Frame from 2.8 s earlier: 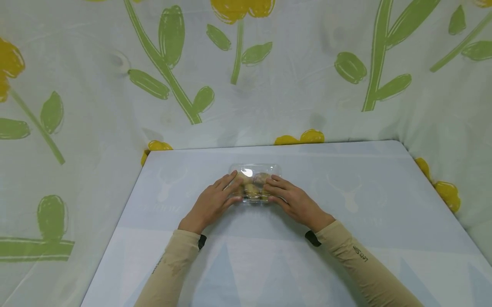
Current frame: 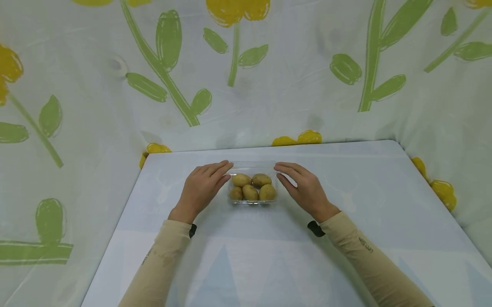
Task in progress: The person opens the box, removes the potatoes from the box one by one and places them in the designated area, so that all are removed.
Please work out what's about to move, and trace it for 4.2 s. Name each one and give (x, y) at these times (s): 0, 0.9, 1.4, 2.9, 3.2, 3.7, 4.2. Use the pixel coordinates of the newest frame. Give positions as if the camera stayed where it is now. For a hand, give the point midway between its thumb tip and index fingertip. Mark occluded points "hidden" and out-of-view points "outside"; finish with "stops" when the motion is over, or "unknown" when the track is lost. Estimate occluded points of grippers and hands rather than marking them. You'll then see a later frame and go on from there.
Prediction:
left hand: (229, 171) (223, 153) (224, 146) (227, 158) (229, 160) (229, 163) (229, 164)
right hand: (276, 174) (279, 155) (276, 145) (277, 155) (276, 159) stops

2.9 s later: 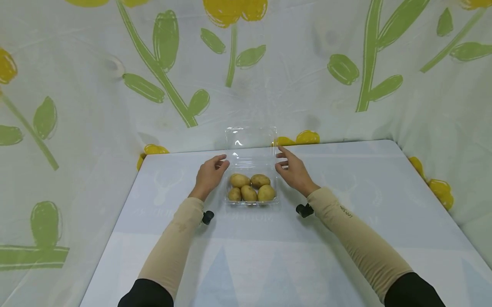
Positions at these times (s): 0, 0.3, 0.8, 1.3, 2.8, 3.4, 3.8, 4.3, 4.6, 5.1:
left hand: (225, 159) (227, 160) (227, 164) (228, 165) (224, 171) (229, 190) stops
right hand: (276, 156) (274, 160) (275, 162) (274, 164) (277, 160) (261, 166) (247, 178) (242, 185) (243, 187) (241, 192)

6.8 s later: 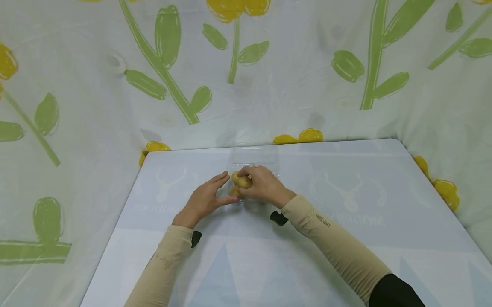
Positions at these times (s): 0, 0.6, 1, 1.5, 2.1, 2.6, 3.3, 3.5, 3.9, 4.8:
yellow potato: (244, 182) (245, 181) (250, 179) (257, 175) (270, 165) (285, 161) (301, 161) (304, 161) (306, 165) (304, 173)
right hand: (238, 185) (237, 183) (242, 180) (250, 173) (266, 164) (281, 161) (298, 159) (300, 160) (303, 164) (302, 171)

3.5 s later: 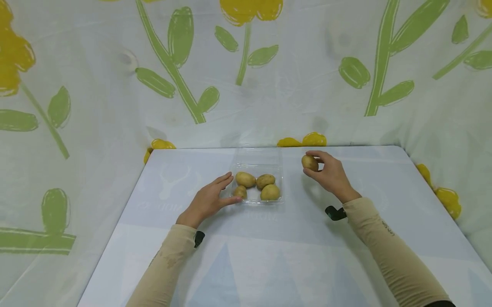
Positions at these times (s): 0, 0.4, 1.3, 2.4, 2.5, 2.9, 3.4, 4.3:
yellow potato: (310, 164) (311, 167) (309, 175) stops
right hand: (305, 163) (307, 166) (306, 174) (307, 172) (307, 172) (301, 168) (291, 167) (268, 182)

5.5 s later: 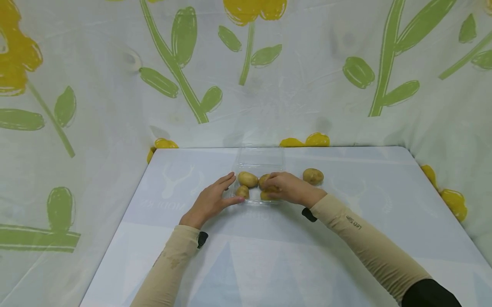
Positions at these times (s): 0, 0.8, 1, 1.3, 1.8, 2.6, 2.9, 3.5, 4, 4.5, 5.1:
yellow potato: (269, 194) (263, 194) (262, 193) (263, 194) (263, 193) (266, 182) (271, 177) (294, 172) (315, 166) (328, 163) (335, 168)
right hand: (263, 196) (256, 197) (256, 197) (256, 197) (256, 195) (261, 182) (270, 178) (292, 174) (315, 167) (327, 164) (333, 167)

